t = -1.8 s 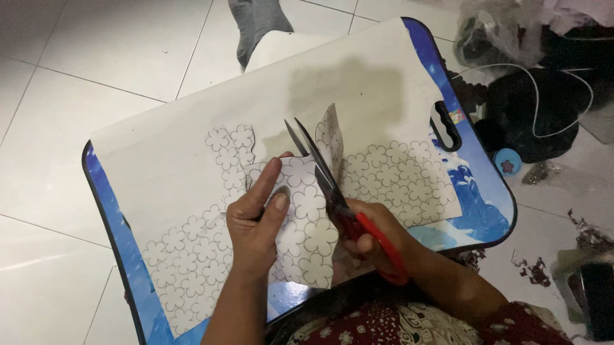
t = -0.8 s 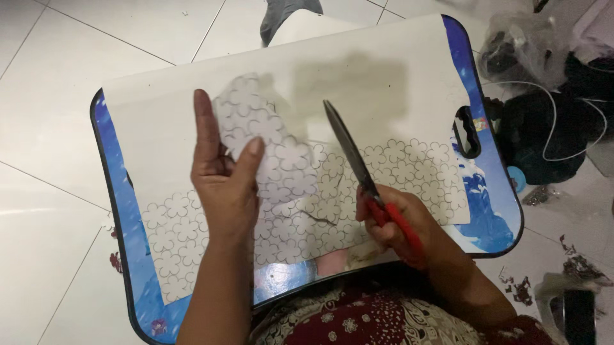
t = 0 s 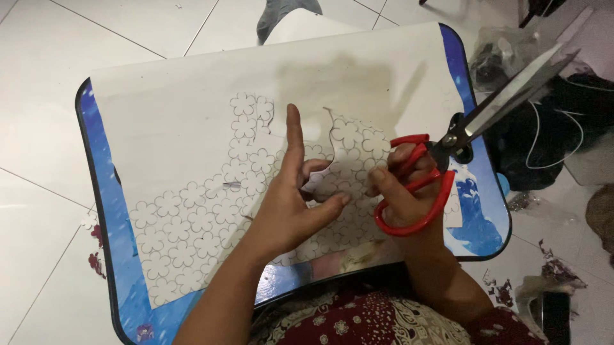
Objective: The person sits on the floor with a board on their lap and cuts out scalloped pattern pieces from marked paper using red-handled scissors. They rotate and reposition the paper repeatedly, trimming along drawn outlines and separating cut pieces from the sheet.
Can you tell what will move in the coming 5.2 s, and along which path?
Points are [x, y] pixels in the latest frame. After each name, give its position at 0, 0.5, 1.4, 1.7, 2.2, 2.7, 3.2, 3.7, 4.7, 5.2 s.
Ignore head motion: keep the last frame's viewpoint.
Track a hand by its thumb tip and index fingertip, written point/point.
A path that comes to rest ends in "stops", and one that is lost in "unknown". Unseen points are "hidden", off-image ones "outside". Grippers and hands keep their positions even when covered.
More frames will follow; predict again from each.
red-handled scissors: [447, 146] [439, 148] [340, 216] [349, 209] [344, 202] [339, 202] [341, 204] [345, 207] [347, 202] [341, 196]
flower-patterned paper piece with maroon back: [350, 158] [348, 162] [283, 123] [314, 146] [313, 149] [310, 149] [319, 149] [327, 152] [334, 156] [323, 158]
left hand: [343, 196]/[284, 109] [333, 184]/[271, 105] [296, 161]/[261, 123] [324, 181]/[302, 138] [319, 184]/[294, 142] [313, 183]/[284, 141] [309, 183]/[281, 134] [305, 182]/[289, 128] [321, 187]/[311, 161] [315, 191]/[301, 164]
right hand: [377, 174]/[394, 161] [372, 179]/[389, 165] [360, 259]/[320, 222] [368, 251]/[319, 189] [368, 254]/[321, 208] [364, 253]/[331, 227] [368, 254]/[343, 234] [368, 259]/[362, 239] [372, 245]/[322, 207] [364, 243]/[310, 198]

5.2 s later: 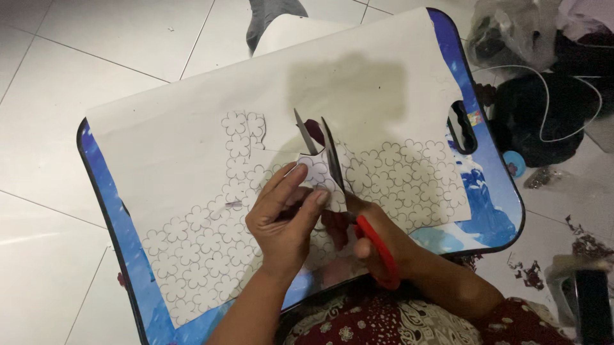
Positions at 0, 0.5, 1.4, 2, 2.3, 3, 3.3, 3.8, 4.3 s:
red-handled scissors: [345, 199] [346, 199] [374, 185] [384, 180] [381, 186] [340, 198] [340, 189] [336, 171] [337, 169]
flower-patterned paper piece with maroon back: [324, 163] [331, 155] [331, 128] [326, 117] [311, 96] [269, 138] [263, 139] [252, 116] [280, 132]
small flower-patterned paper piece: [312, 178] [312, 178] [232, 139] [224, 141] stops
left hand: [320, 196]/[303, 172] [319, 195]/[302, 166] [264, 159]/[250, 132] [356, 139]/[347, 128] [288, 123]/[294, 117] [264, 159]/[265, 154] [259, 162]/[270, 137] [267, 134]/[238, 101] [295, 160]/[264, 127]
right hand: [370, 248]/[316, 204] [372, 242]/[332, 218] [395, 223]/[366, 217] [398, 214]/[373, 209] [403, 217]/[370, 218] [354, 224]/[340, 227] [350, 219]/[342, 224] [357, 195]/[336, 201] [364, 196]/[335, 200]

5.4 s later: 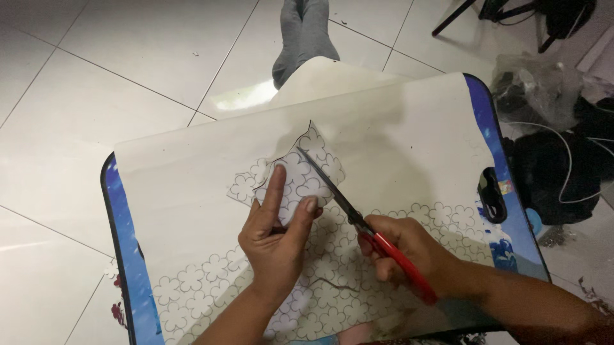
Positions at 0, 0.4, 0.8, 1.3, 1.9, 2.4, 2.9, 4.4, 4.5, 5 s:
flower-patterned paper piece with maroon back: [301, 174] [323, 186] [327, 189] [312, 190] [308, 162] [327, 174] [323, 175] [325, 187] [324, 186] [317, 188]
small maroon-backed paper piece: hidden hidden [354, 173] [344, 167] [330, 159] stops
left hand: [311, 202]/[282, 168] [327, 218]/[305, 180] [332, 225]/[313, 183] [311, 206]/[299, 173] [301, 193]/[280, 160] [316, 209]/[302, 171] [314, 208]/[298, 170] [316, 208]/[240, 154] [315, 209]/[242, 157] [308, 202]/[243, 153]
right hand: [388, 270]/[373, 256] [386, 260]/[358, 243] [393, 264]/[363, 245] [376, 257]/[371, 251] [389, 266]/[363, 248] [390, 266]/[356, 250] [394, 269]/[372, 257] [386, 275]/[366, 261] [386, 273]/[366, 260] [379, 273]/[370, 261]

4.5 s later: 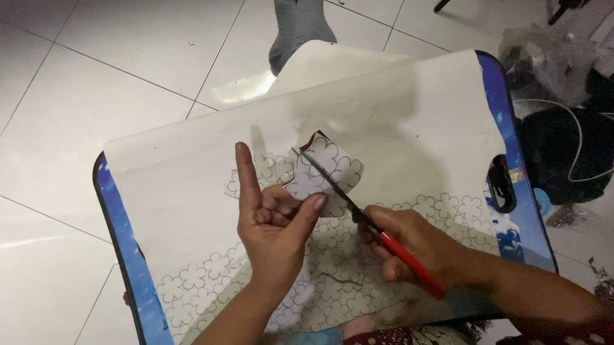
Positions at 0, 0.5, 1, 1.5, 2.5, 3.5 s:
flower-patterned paper piece with maroon back: [324, 177] [318, 179] [339, 193] [330, 195] [322, 202] [305, 201]
left hand: [317, 201]/[239, 151] [309, 193]/[241, 146] [331, 206]/[267, 147] [319, 201]/[255, 145] [314, 204]/[250, 141] [299, 197]/[240, 140]
right hand: [390, 263]/[371, 249] [384, 263]/[374, 250] [398, 263]/[372, 248] [391, 261]/[372, 250] [391, 264]/[381, 249] [393, 269]/[391, 250]

